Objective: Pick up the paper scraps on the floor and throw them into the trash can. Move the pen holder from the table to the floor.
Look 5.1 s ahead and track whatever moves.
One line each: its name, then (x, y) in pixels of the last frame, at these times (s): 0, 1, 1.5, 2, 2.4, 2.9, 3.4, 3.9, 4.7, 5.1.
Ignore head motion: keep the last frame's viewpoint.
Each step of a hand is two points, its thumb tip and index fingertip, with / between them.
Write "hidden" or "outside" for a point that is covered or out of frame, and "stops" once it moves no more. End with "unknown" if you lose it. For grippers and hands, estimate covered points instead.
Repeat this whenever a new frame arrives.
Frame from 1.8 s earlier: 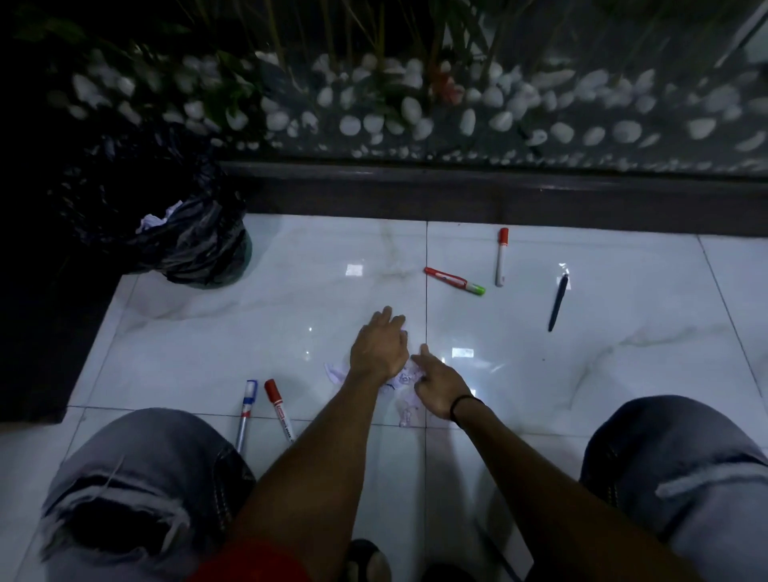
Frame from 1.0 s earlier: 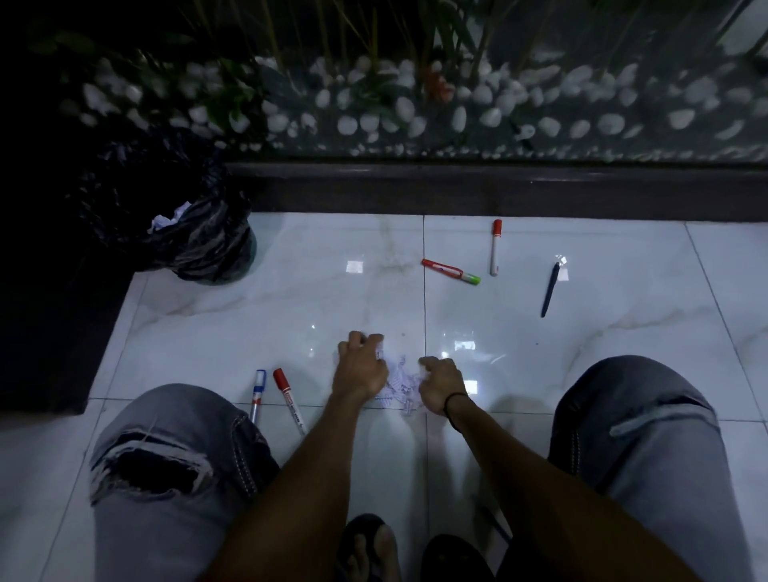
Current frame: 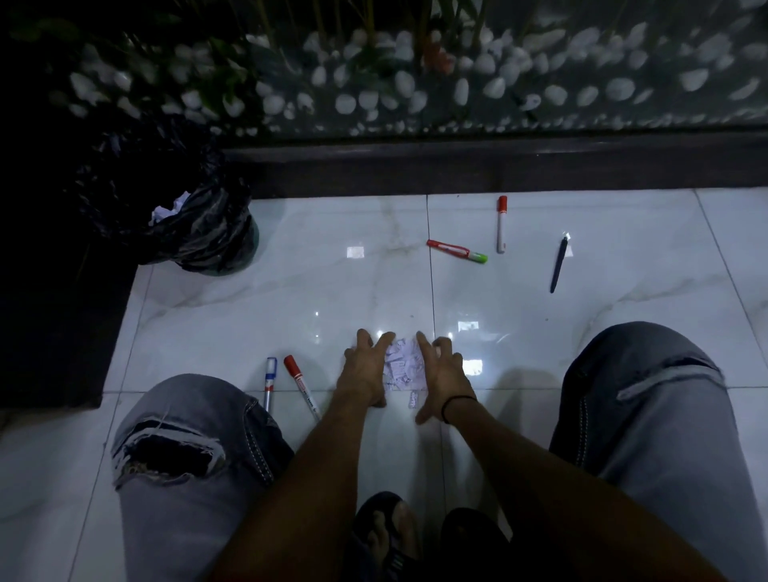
white paper scraps: (404, 366) (391, 327) (222, 190) (132, 176) (169, 208) stops
left hand: (394, 406)/(388, 337) (396, 344)/(392, 330) (233, 218)/(227, 204) (142, 184)/(135, 188) (126, 205)/(138, 185) (174, 195)/(175, 180) outside unknown
right hand: (415, 421)/(425, 333) (399, 344)/(400, 340) (227, 206)/(229, 197) (131, 177)/(150, 176) (164, 182)/(157, 160) (203, 188)/(201, 171) outside unknown

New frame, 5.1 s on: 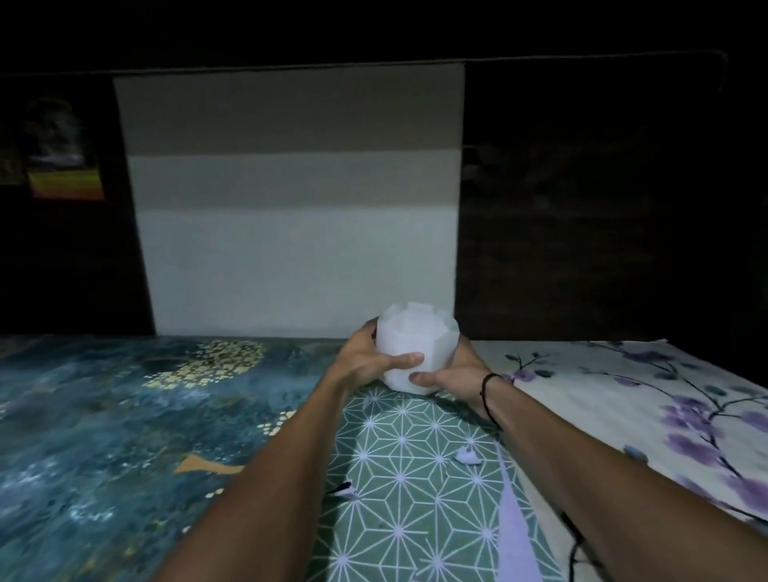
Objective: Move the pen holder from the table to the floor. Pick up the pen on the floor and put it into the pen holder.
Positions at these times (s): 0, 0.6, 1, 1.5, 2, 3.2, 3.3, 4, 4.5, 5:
white octagonal pen holder: (416, 346) (767, 366) hidden hidden hidden hidden hidden hidden hidden hidden
left hand: (425, 360)/(396, 325) outside/(691, 309) unknown
right hand: (404, 381)/(429, 338) (745, 450)/outside unknown

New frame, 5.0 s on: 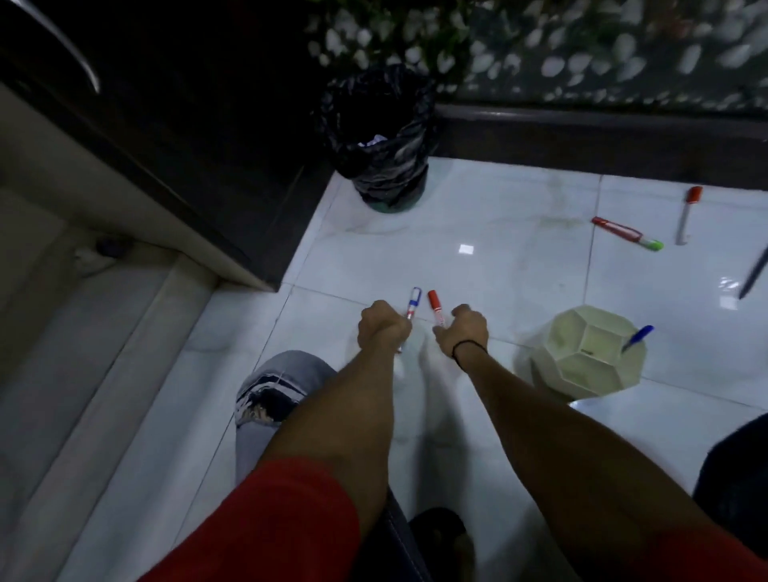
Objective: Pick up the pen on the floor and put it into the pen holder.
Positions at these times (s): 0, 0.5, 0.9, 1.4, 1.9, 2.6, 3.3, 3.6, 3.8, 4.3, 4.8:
blue-capped white marker: (410, 312) (411, 313) (463, 297) (548, 305) (558, 328) stops
red-capped white marker: (438, 312) (454, 326) (529, 294) (636, 327) (625, 333) (609, 342) stops
red pen with green cap: (628, 233) (628, 233) (628, 233) (628, 233) (628, 233) (633, 232) (608, 267) (590, 257) (579, 254) (557, 288) (578, 293)
black pen: (754, 274) (754, 274) (754, 274) (754, 274) (754, 274) (754, 274) (737, 266) (743, 270) (725, 245) (665, 281) (601, 367)
left hand: (409, 318)/(393, 319) (428, 338)/(413, 336) (483, 321)/(483, 306) (558, 325)/(574, 320) (547, 309)/(553, 290) (644, 214)/(649, 212) (628, 242)/(623, 235) (618, 242)/(611, 239) (616, 226)/(610, 222) (595, 273)/(594, 262) (612, 289)/(618, 274)
right hand: (434, 328)/(453, 316) (445, 345)/(456, 348) (510, 311)/(525, 307) (631, 327)/(624, 335) (610, 308)/(631, 308) (730, 245)/(740, 258) (759, 276)/(765, 278) (762, 279)/(758, 286) (732, 252)/(728, 255) (676, 286)/(681, 280) (601, 377)/(611, 359)

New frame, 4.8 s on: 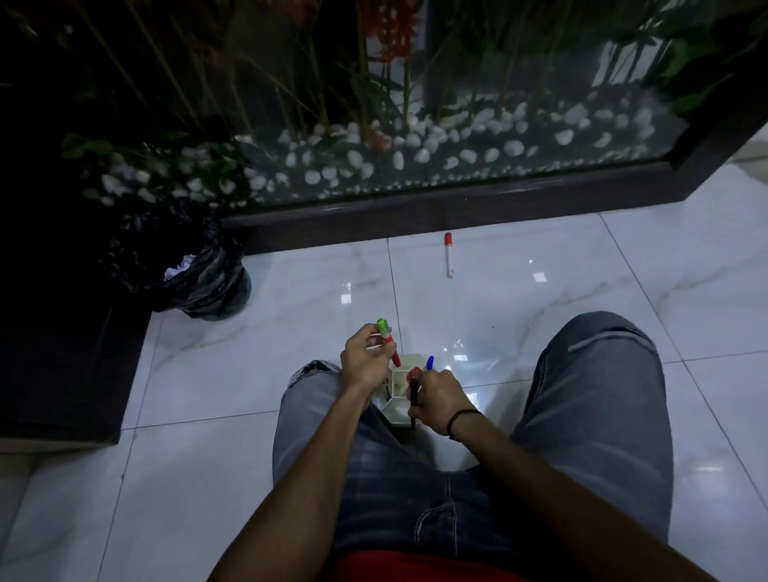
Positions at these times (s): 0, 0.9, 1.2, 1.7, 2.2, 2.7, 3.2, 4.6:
red-capped white marker: (449, 254) (449, 254) (449, 254) (448, 251) (448, 251) (421, 275) (437, 337) (437, 370)
red pen with green cap: (389, 342) (401, 360) stops
left hand: (391, 344)/(390, 331) (397, 303)/(397, 298) (428, 269)/(430, 267) (456, 248)/(442, 251) (456, 255)/(446, 257) (429, 288)/(426, 283) (443, 351)/(441, 339) (391, 408)/(385, 373)
right hand: (407, 413)/(411, 395) (438, 310)/(442, 310) (459, 284)/(470, 275) (461, 306)/(475, 285) (461, 306)/(476, 287) (462, 308)/(475, 288) (451, 300)/(450, 310) (427, 410)/(432, 379)

